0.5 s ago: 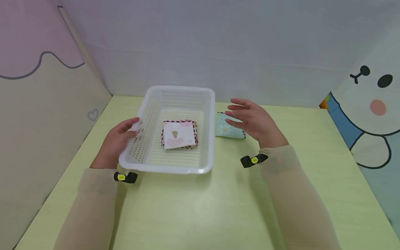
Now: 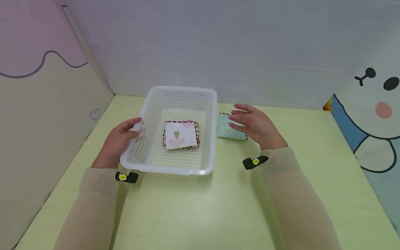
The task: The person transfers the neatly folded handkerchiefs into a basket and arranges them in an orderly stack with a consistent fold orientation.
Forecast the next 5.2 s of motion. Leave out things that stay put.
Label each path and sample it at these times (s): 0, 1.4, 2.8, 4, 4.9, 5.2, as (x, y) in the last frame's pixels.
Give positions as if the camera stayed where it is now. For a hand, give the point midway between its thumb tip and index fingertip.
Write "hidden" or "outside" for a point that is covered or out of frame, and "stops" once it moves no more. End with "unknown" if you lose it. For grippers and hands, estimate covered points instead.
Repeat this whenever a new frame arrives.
right hand: (233, 111) (253, 123) (240, 120) (234, 122) stops

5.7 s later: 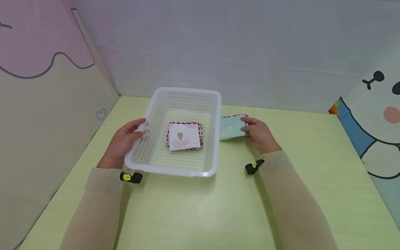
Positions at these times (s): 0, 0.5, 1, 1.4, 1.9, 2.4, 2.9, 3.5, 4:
mint green daisy handkerchief: (234, 127) (235, 124) (236, 119) (237, 117) (237, 116) (234, 115) (226, 114) (214, 117) hidden
right hand: (240, 123) (241, 119) (244, 115) (244, 113) (244, 110) (241, 108) (233, 107) (222, 110) unknown

